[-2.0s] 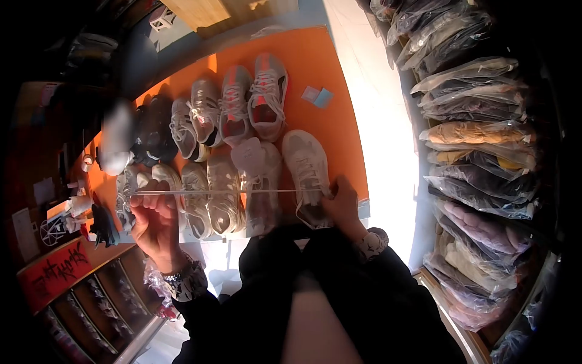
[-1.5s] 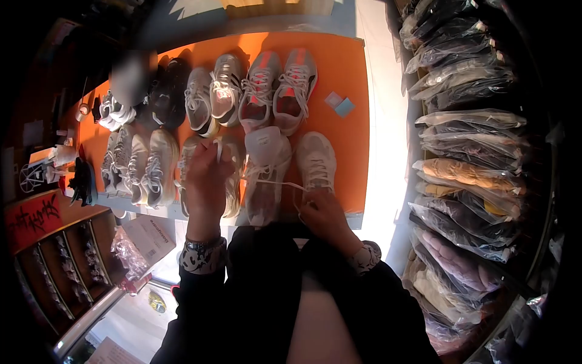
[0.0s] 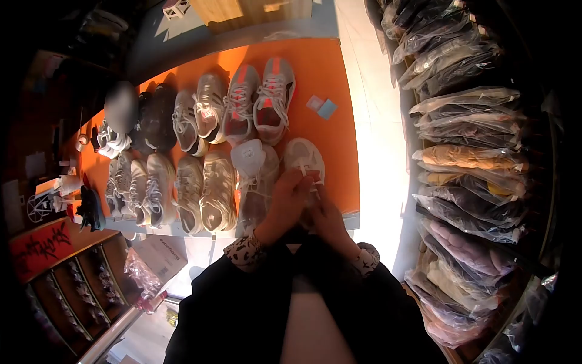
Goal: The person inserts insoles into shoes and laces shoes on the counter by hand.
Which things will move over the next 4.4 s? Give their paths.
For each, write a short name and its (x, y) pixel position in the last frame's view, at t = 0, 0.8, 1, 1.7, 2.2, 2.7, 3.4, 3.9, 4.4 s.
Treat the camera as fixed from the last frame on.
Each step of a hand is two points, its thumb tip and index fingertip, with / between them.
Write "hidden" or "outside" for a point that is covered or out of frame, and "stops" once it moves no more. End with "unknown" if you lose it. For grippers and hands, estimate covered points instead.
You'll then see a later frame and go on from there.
white shoelace: (307, 177) (319, 195) (317, 197) (306, 195) (305, 192) (309, 192) (308, 196) (304, 191) (317, 176)
left hand: (312, 181)/(314, 180) (275, 193)/(273, 192) (267, 200)/(268, 197) (284, 194)/(282, 193) (303, 197)/(303, 197) (309, 205)/(305, 204) (278, 199)/(275, 198) (247, 213)/(236, 194) (260, 201)/(246, 193)
right hand: (314, 205)/(314, 183) (367, 190)/(365, 196) (367, 194)/(367, 195) (326, 204)/(332, 206) (315, 200)/(306, 188) (317, 200)/(315, 195) (337, 199)/(341, 198) (317, 208)/(326, 188) (325, 186)/(326, 165)

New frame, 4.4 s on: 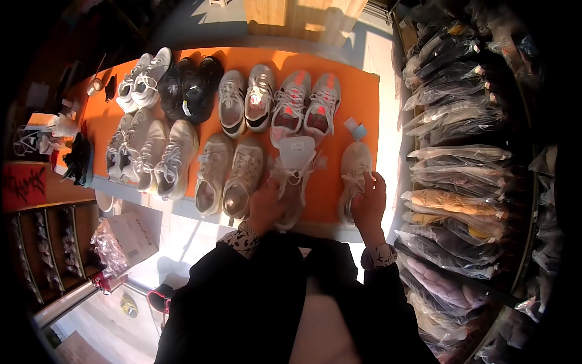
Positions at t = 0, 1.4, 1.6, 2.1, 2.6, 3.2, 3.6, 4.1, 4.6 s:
white shoelace: (293, 178) (302, 170) (300, 170) (298, 172) (305, 143) (301, 150) (288, 147) (287, 156) (298, 161)
left hand: (290, 197)/(277, 185) (293, 167)/(289, 166) (297, 175)/(291, 168) (287, 176)/(288, 169) (284, 139)/(286, 140) (291, 152)/(288, 150) (280, 161)/(277, 144) (297, 176)/(292, 174) (290, 167)/(288, 167)
right hand: (359, 193)/(364, 176) (308, 172)/(314, 157) (307, 171)/(314, 157) (305, 180)/(305, 177) (324, 149)/(322, 153) (309, 173)/(318, 160) (314, 174)/(316, 173) (307, 180)/(308, 176) (306, 204)/(303, 190)

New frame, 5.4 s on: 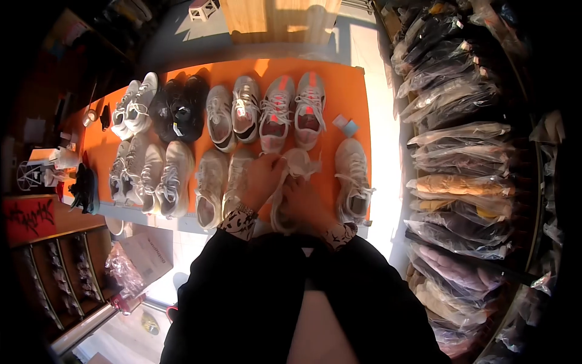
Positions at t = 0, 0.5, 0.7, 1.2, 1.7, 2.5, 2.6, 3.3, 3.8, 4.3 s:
white shoelace: (296, 164) (296, 167) (295, 169) (299, 171) (299, 163) (283, 167) (283, 167) (279, 217) (262, 194) (300, 187)
left hand: (282, 160)/(279, 159) (297, 199)/(299, 188) (301, 199)/(301, 191) (300, 201)/(305, 187) (298, 202)/(301, 189) (282, 193)/(276, 194) (286, 193)/(280, 195) (295, 331)/(283, 325) (222, 208)/(212, 214) (285, 186)/(282, 176)
right hand: (287, 204)/(285, 186) (306, 210)/(300, 202) (310, 187)/(312, 183) (318, 176)/(318, 175) (334, 169)/(331, 164) (289, 196)/(299, 170) (291, 195)/(301, 168) (291, 194)/(301, 169) (293, 193)/(297, 183) (313, 221)/(316, 214)

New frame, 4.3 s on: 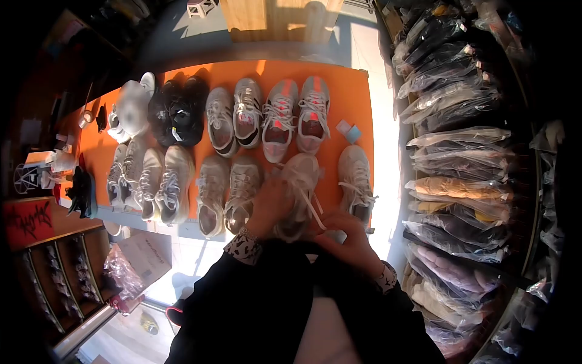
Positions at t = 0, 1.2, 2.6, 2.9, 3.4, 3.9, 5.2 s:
white shoelace: (307, 200) (305, 175) (299, 190) (295, 182) (294, 182) (291, 181) (292, 187)
left hand: (289, 195)/(286, 184) (303, 191)/(301, 187) (286, 198)/(277, 190) (289, 186)/(291, 179) (286, 188)/(288, 185) (278, 182)/(278, 177) (283, 188)/(279, 184)
right hand: (320, 235)/(323, 228) (313, 184)/(315, 183) (324, 208)/(323, 201) (304, 192)/(304, 184) (300, 190)/(301, 186) (300, 194)/(301, 191) (286, 202)/(288, 199)

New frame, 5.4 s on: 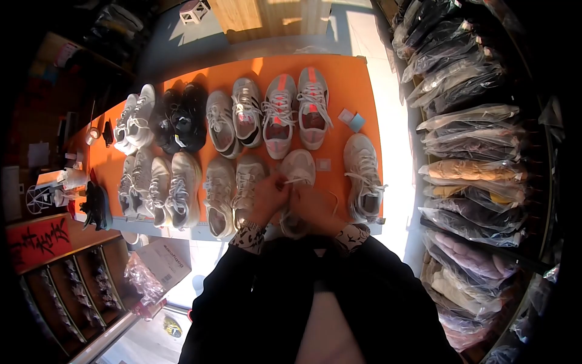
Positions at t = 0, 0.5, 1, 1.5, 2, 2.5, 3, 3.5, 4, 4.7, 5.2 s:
white shoelace: (296, 183) (300, 195) (300, 181) (298, 183) (299, 200) (300, 202) (223, 194) (249, 186) (269, 175) (286, 184) (285, 181)
left hand: (289, 185)/(285, 180) (291, 183)/(288, 180) (314, 198)/(306, 198) (309, 196)/(305, 197) (301, 209)/(302, 206) (301, 218)/(301, 220) (104, 223)/(104, 223) (169, 189)/(173, 179) (288, 190)/(288, 189) (292, 187)/(290, 186) (292, 185)/(291, 184)
right hand: (293, 195)/(296, 194) (305, 220)/(307, 222) (310, 181)/(310, 175) (306, 179)/(308, 175) (311, 190)/(309, 184) (307, 203)/(310, 194) (322, 200)/(322, 193) (304, 223)/(303, 220) (306, 229)/(303, 228) (337, 175)/(336, 165) (303, 193)/(303, 187)

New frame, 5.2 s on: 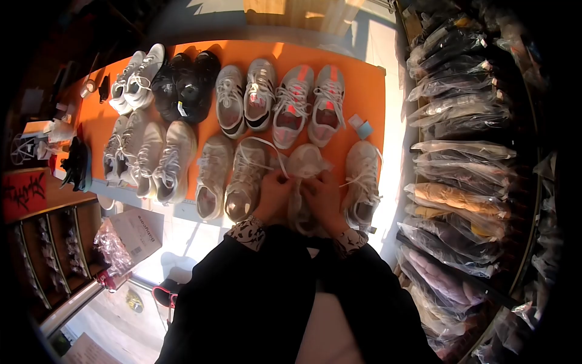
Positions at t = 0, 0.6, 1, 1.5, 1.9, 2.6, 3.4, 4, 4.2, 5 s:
white shoelace: (286, 173) (286, 174) (290, 175) (285, 173) (369, 196) (367, 237) (316, 182) (309, 186) (308, 186) (314, 179)
left hand: (293, 178)/(291, 177) (296, 181)/(294, 180) (299, 189)/(295, 182) (293, 187)/(285, 179) (291, 188)/(280, 181) (300, 184)/(296, 177) (318, 207)/(320, 191) (312, 190)/(307, 189) (309, 193)/(307, 189) (312, 205)/(317, 196)
right hand: (303, 189)/(305, 183) (302, 188)/(303, 182) (308, 193)/(311, 192) (298, 195)/(298, 189) (474, 221)/(472, 221) (367, 305)/(357, 294) (320, 188)/(322, 184) (319, 184)/(321, 174) (317, 184)/(318, 179) (321, 187)/(321, 182)

